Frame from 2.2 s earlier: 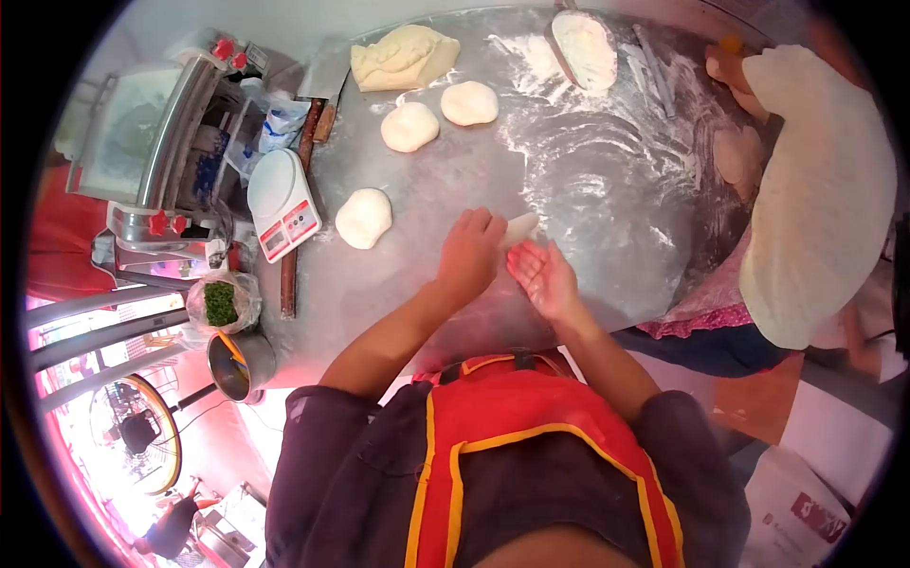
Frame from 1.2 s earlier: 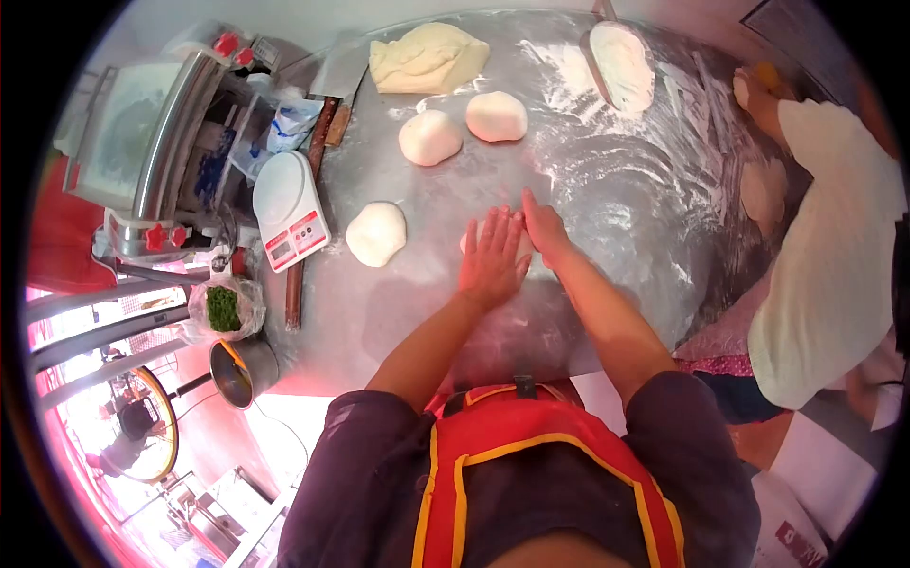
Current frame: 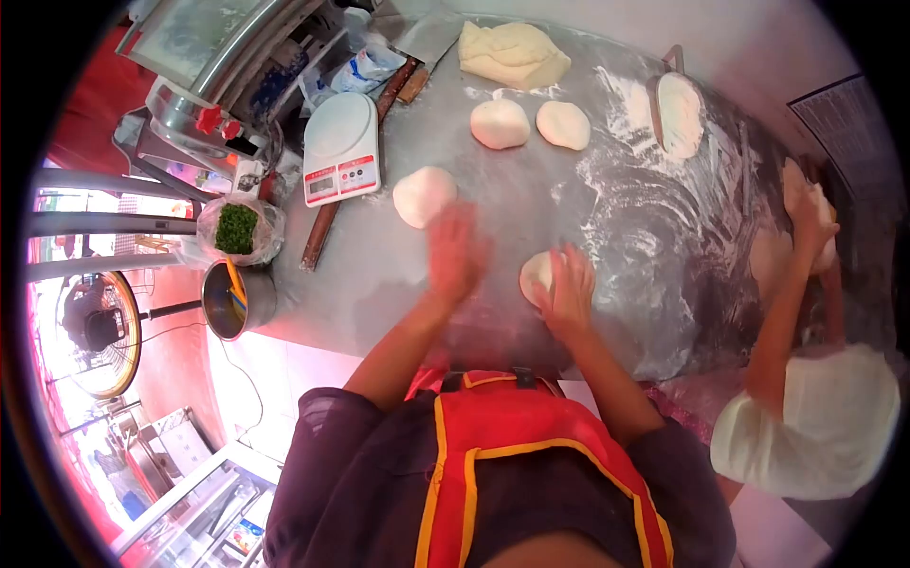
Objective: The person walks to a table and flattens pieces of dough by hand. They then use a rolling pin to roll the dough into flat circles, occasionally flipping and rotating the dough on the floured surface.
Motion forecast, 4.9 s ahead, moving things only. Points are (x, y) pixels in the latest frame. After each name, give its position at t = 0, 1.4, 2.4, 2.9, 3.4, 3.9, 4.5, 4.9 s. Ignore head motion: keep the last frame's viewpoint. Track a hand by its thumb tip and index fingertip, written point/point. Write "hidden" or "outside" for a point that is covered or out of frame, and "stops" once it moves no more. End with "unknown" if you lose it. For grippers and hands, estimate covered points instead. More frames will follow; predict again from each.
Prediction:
dough piece with green flecks: (549, 280) (548, 233) (560, 253) stops
round white dough ball: (424, 196) (420, 135) stops
long wooden rolling pin: (351, 156) (351, 156) (349, 207) (366, 289) (552, 298) (570, 235) (553, 292) (560, 246)
left hand: (490, 240)/(478, 207) (549, 237)/(550, 201) (338, 273)/(343, 280) (361, 437)/(353, 421) (449, 315)/(445, 292) (529, 180)/(523, 141) (487, 295)/(471, 253) (509, 224)/(499, 185)
right hand: (536, 282)/(552, 253) (542, 222)/(557, 190) (337, 190)/(346, 158) (440, 275)/(427, 235) (618, 311)/(624, 301) (644, 232)/(659, 212) (606, 325)/(627, 298) (623, 260)/(641, 235)

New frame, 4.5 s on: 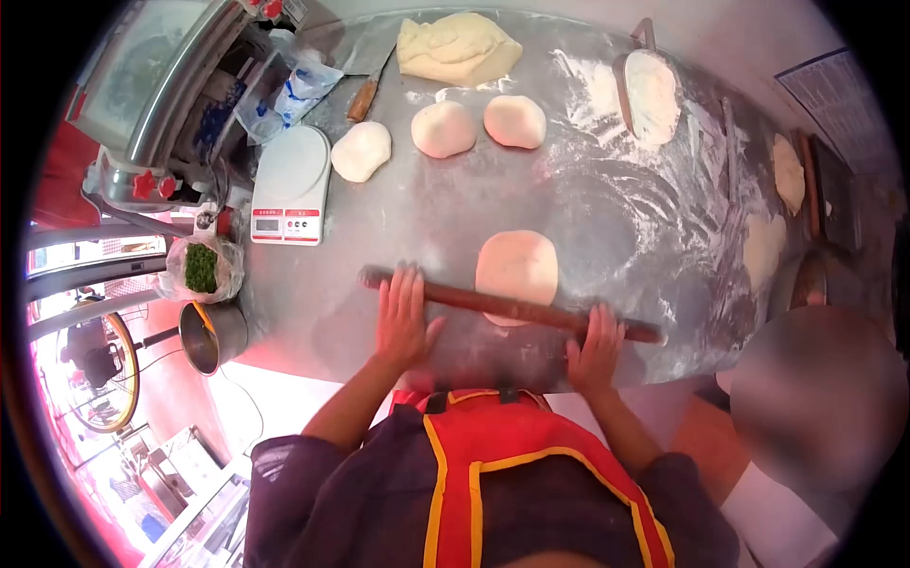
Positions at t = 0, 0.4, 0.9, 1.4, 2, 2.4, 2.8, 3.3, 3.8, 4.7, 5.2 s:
dough piece with green flecks: (516, 275) (516, 275) (455, 315) (427, 341) (427, 341) (427, 341) (427, 341) (492, 299) (721, 220) (519, 267) (519, 267)
long wooden rolling pin: (512, 308) (519, 257) (480, 343) (482, 325) (491, 304) (484, 345) (490, 285) (504, 347) (519, 369) (508, 296) (514, 240)
left hand: (441, 317)/(419, 276) (456, 241)/(442, 199) (416, 355)/(418, 344) (427, 330)/(408, 296) (424, 303)/(409, 268) (418, 352)/(393, 319) (421, 255)/(397, 218) (423, 366)/(423, 350) (441, 382)/(444, 365) (442, 294)/(428, 261) (456, 201)/(435, 157)
right hand: (574, 339)/(596, 309) (589, 267)/(610, 238) (445, 282)/(440, 276) (564, 333)/(573, 308) (560, 314)/(574, 284) (561, 351)/(576, 322) (564, 264)/(582, 232) (513, 267)/(530, 243) (703, 227)/(712, 207) (596, 305)/(613, 279) (601, 230)/(616, 205)

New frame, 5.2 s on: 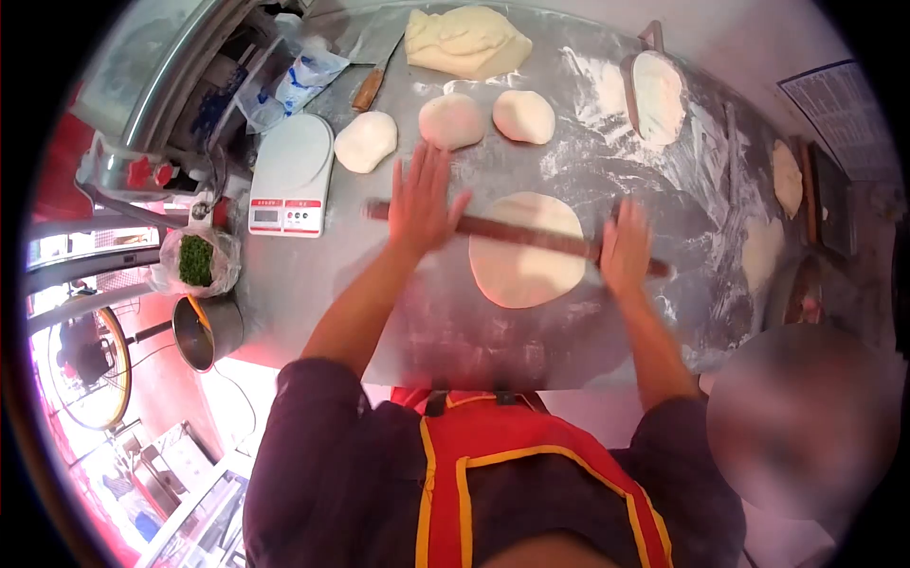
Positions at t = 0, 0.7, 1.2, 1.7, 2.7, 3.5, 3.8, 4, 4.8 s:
dough piece with green flecks: (528, 251) (528, 251) (528, 251) (523, 259) (515, 273) stops
long wooden rolling pin: (520, 236) (502, 310) (500, 301) (476, 344) (519, 288) (503, 315) (487, 349) (475, 346) (405, 287)
left hand: (464, 194)/(445, 149) (439, 303)/(418, 262) (435, 297)/(425, 258) (425, 359)/(419, 347) (468, 254)/(461, 212) (443, 270)/(429, 229) (397, 343)/(392, 323) (386, 403)/(371, 385) (351, 386)/(334, 376)
right hand: (608, 228)/(623, 203) (587, 335)/(610, 309) (580, 317)/(605, 287) (503, 232)/(502, 215) (602, 308)/(623, 286) (579, 333)/(603, 306) (571, 368)/(577, 343) (531, 332)/(528, 300) (392, 211)/(382, 177)

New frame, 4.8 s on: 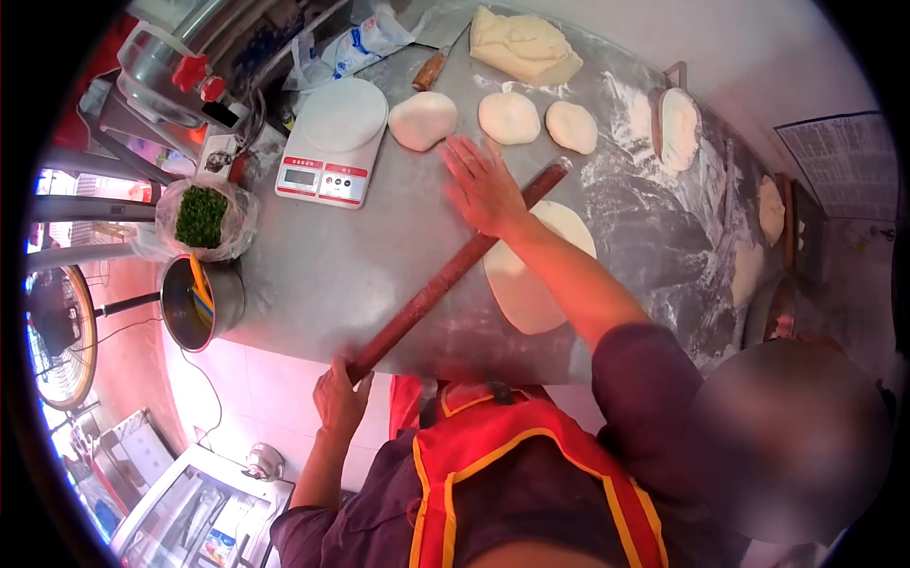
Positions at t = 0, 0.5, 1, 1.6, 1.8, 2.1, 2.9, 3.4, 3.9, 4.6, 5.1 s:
dough piece with green flecks: (537, 270) (537, 270) (537, 270) (537, 270) (537, 270) (537, 270) (537, 270) (537, 270) (547, 264) (384, 96) (557, 100)
long wooden rolling pin: (455, 270) (513, 319) (548, 362) (601, 277) (576, 300) (558, 305) (491, 308) (489, 305) (385, 265) (392, 216) (392, 216)
left hand: (373, 375)/(355, 363) (434, 404)/(417, 405) (476, 402)/(465, 390) (631, 226)/(632, 186) (578, 257)/(582, 218) (589, 258)/(599, 220) (402, 354)/(402, 331) (403, 354)/(402, 330) (328, 359)/(315, 343) (493, 55)/(492, 34) (608, 89)/(597, 74)
right hand: (452, 191)/(450, 155) (520, 259)/(519, 222) (624, 339)/(631, 318) (634, 372)/(648, 352) (615, 389)/(626, 368) (591, 404)/(605, 381) (548, 285)/(564, 251) (560, 285)/(568, 249) (589, 270)/(600, 261) (598, 245)/(601, 222) (583, 126)/(625, 92)

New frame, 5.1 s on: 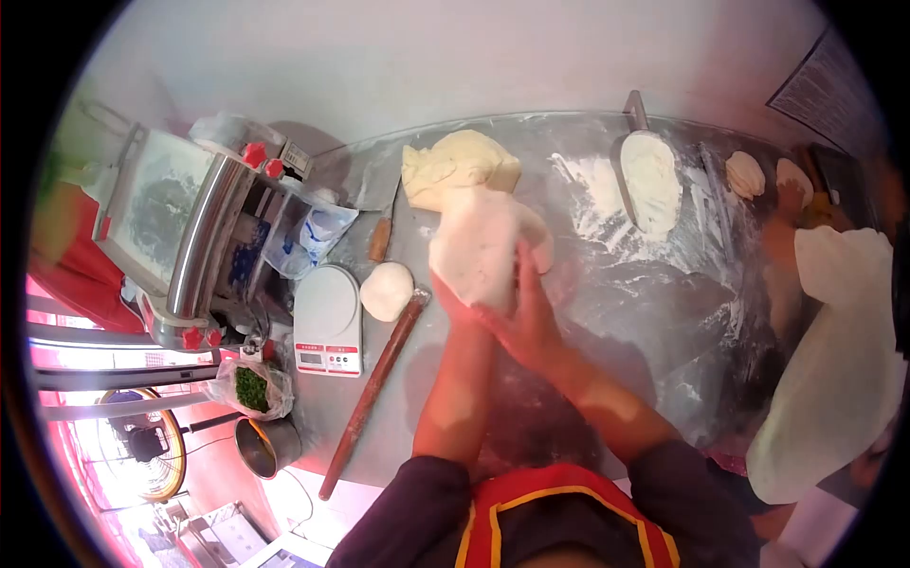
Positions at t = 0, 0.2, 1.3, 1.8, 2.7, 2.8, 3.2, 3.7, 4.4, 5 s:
dough piece with green flecks: (478, 248) (380, 192) (453, 174) stops
round white dough piece: (536, 237) (536, 237) (602, 225) (535, 390) (527, 425) (530, 426) (530, 426) (530, 426) (530, 426) (512, 386)
long wooden rolling pin: (370, 393) (370, 393) (370, 393) (370, 393) (386, 431) (441, 463) (500, 451) (523, 388) (502, 420) (471, 472)
left hand: (503, 235)/(488, 220) (357, 168)/(387, 145) (604, 237)/(607, 210) (537, 404)/(535, 372) (382, 449)/(374, 438) (425, 466)/(422, 451) (466, 436)/(455, 406) (499, 351)/(471, 311) (485, 421)/(481, 403) (469, 456)/(470, 448)
right hand: (468, 310)/(516, 234) (411, 264)/(434, 200) (616, 232)/(618, 211) (536, 403)/(543, 371) (525, 431)/(550, 403) (548, 446)/(554, 424) (592, 453)/(610, 433) (616, 364)/(634, 340) (580, 399)/(601, 370) (509, 362)/(515, 345)

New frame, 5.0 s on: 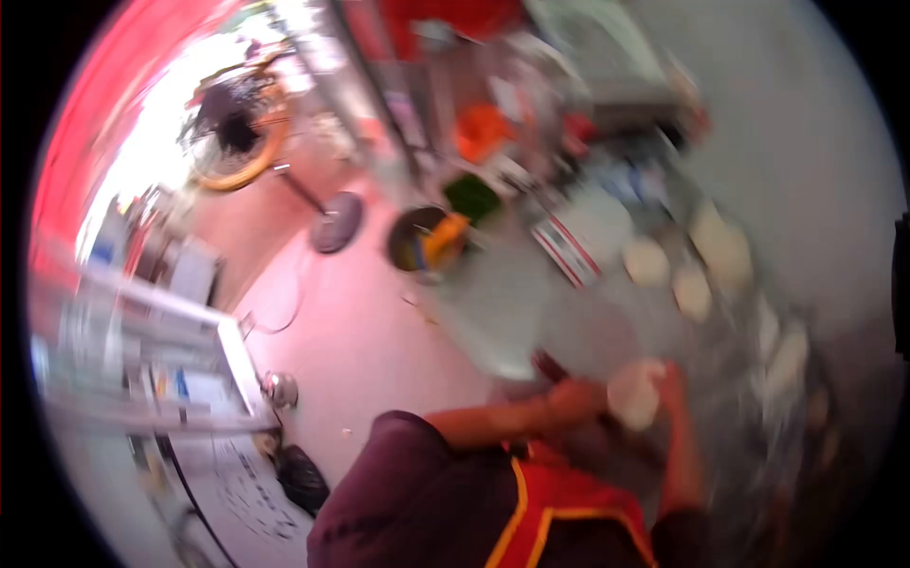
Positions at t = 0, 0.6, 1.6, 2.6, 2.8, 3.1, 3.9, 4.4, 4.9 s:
round white dough piece: (636, 393) (655, 408) (655, 408) (623, 395) (638, 389) (653, 408) stops
long wooden rolling pin: (604, 419) (650, 402) (626, 419) (620, 423) (620, 413) (623, 412) (636, 400) (599, 430) (609, 442)
left hand: (595, 410)/(598, 405) (634, 373)/(649, 341) (599, 384)/(614, 350) (578, 405)/(593, 393) (582, 392)/(597, 383) (593, 390)/(609, 362) (633, 351)/(642, 321) (558, 399)/(577, 379) (562, 416)/(572, 403)
right hand: (648, 376)/(658, 369) (690, 446)/(709, 437) (655, 474)/(677, 464) (613, 366)/(622, 361) (653, 374)/(660, 382) (663, 463)/(683, 452) (693, 436)/(709, 423) (633, 480)/(655, 471) (664, 419)/(668, 410)

